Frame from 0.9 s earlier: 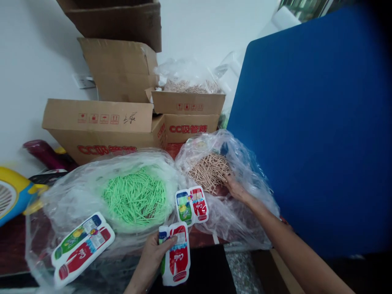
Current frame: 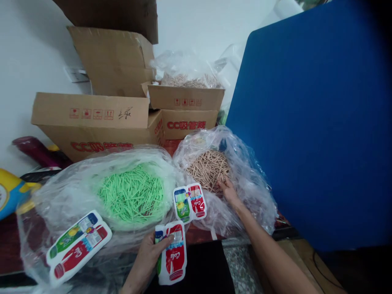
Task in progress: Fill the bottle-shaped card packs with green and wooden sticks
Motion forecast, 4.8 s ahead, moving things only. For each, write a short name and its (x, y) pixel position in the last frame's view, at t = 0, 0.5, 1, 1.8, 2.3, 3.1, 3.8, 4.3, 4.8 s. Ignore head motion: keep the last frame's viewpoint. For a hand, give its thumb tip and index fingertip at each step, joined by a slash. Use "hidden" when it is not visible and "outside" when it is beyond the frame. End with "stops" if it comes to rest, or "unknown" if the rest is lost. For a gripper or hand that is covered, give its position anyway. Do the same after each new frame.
bottle-shaped card pack: (171, 252) (173, 253) (177, 252) (188, 254) (182, 246) (177, 241) (173, 240) (174, 239) (178, 241)
bunch of wooden sticks: (223, 179) (222, 183) (221, 188) (196, 208) (194, 208) (183, 220) (178, 227) stops
left hand: (176, 236)/(174, 236) (177, 236)/(175, 237) (179, 236)/(177, 237) (190, 239)/(190, 236) (186, 231)/(186, 225) (178, 223)/(177, 222) (175, 226)/(174, 222) (179, 227)/(179, 221) (184, 226)/(183, 221)
right hand: (217, 181)/(216, 181) (218, 183)/(217, 186) (220, 183)/(220, 185) (198, 204)/(197, 202) (194, 212)/(191, 211) (180, 233)/(179, 223) (178, 237)/(175, 226) (183, 233)/(185, 233) (185, 232)/(189, 235)

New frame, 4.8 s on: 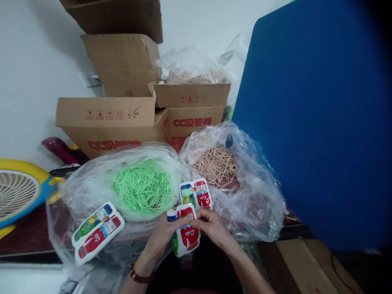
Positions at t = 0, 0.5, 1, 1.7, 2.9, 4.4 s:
bottle-shaped card pack: (185, 230) (181, 226) (177, 229) (181, 242) (181, 248) (183, 252)
bunch of wooden sticks: (187, 216) (183, 217) (180, 218) (186, 230) (188, 236) (190, 238)
few wooden sticks: hidden hidden hidden (194, 196) (189, 209) (196, 215)
left hand: (190, 217)/(190, 212) (184, 213)/(185, 209) (181, 215)/(182, 213) (189, 231)/(189, 230) (190, 234)/(191, 234) (189, 230)/(190, 231)
right hand: (192, 223)/(195, 225) (220, 181)/(222, 186) unknown

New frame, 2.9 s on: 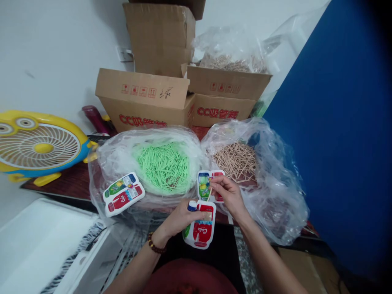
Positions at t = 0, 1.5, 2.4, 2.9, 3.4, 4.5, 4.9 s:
few wooden sticks: (210, 193) (215, 200) (214, 202) (215, 201) (212, 199) (206, 204) hidden
left hand: (210, 214)/(209, 215) (206, 211)/(206, 213) (207, 212)/(208, 211) (207, 211)/(208, 212) (208, 210)/(208, 212) (201, 205)/(201, 212) (199, 202)/(198, 213)
right hand: (213, 184)/(212, 184) (217, 190)/(219, 192) (214, 193)/(217, 195) (215, 191)/(218, 194) (215, 190)/(218, 193) (208, 197)/(204, 205) (206, 198)/(200, 201)

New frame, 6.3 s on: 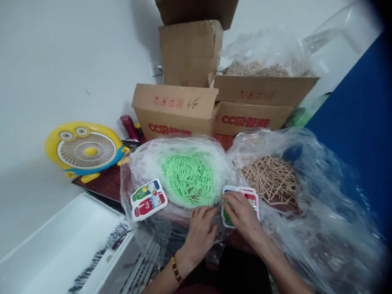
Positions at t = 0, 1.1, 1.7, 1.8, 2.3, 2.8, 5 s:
bottle-shaped card pack: (149, 199) (149, 200) (147, 196) (147, 195) (149, 196) (145, 193) (166, 224)
left hand: (213, 223)/(217, 210) (147, 187)/(147, 185) (142, 182)/(143, 184) (142, 182)/(143, 181) (140, 182)/(143, 180) (136, 179)/(138, 178) (158, 211)/(161, 207)
right hand: (226, 201)/(222, 198) (200, 181)/(198, 182) (197, 180)/(195, 181) (198, 180)/(195, 182) (199, 179)/(194, 178) (196, 180)/(194, 180) (190, 181)/(192, 186)

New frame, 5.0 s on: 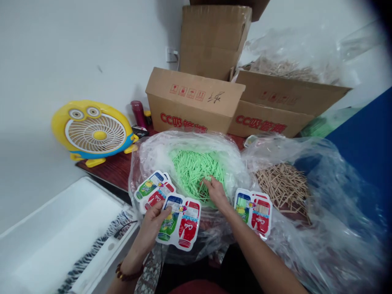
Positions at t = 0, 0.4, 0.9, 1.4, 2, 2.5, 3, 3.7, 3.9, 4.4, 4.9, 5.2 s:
bottle-shaped card pack: (179, 221) (182, 223) (189, 242) (193, 246) (191, 244) (204, 245) (202, 243) (202, 237) (203, 237) (213, 242) (215, 240) (212, 230)
bunch of green sticks: (208, 180) (213, 183) (211, 183) (209, 183) (211, 185) (220, 189) (218, 185) (215, 181) (217, 183) (220, 199) (223, 202) (217, 197)
left hand: (173, 208)/(175, 203) (176, 210)/(177, 204) (185, 216)/(186, 219) (190, 216)/(186, 222) (188, 219)/(185, 224) (201, 216)/(197, 222) (200, 211)/(196, 221) (197, 211)/(193, 222) (198, 211)/(194, 222) (204, 213)/(197, 224) (206, 212)/(203, 220) (206, 207)/(205, 213)
right hand: (204, 180)/(204, 184) (208, 183)/(206, 184) (207, 183)/(205, 184) (206, 182)/(204, 186) (207, 185)/(204, 189) (224, 181)/(223, 180) unknown

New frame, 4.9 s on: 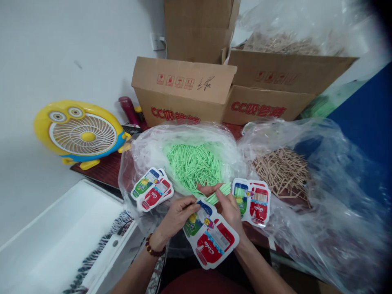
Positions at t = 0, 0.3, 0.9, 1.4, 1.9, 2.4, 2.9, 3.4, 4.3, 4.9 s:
bottle-shaped card pack: (209, 233) (207, 223) (200, 216) (205, 209) (217, 216) (231, 229) (246, 237) (260, 235) (243, 235) (246, 239)
bunch of green sticks: (216, 194) (209, 190) (195, 202) (198, 199) (206, 203) hidden hidden hidden hidden hidden
left hand: (200, 205)/(198, 214) (199, 201)/(200, 207) (195, 191)/(194, 198) (203, 205)/(204, 196) (214, 213)/(215, 203) (236, 219)/(228, 203) (251, 224)/(245, 224) (268, 226)/(260, 223) (250, 224)/(244, 226) (251, 227)/(245, 229)
right hand: (217, 192)/(211, 191) (211, 191)/(208, 178) (202, 208)/(196, 183) (212, 197)/(209, 195) (221, 199)/(222, 202) (235, 210)/(235, 212) (253, 217)/(256, 222) (269, 215)/(272, 223) (282, 178)/(278, 181) (293, 188)/(288, 188)

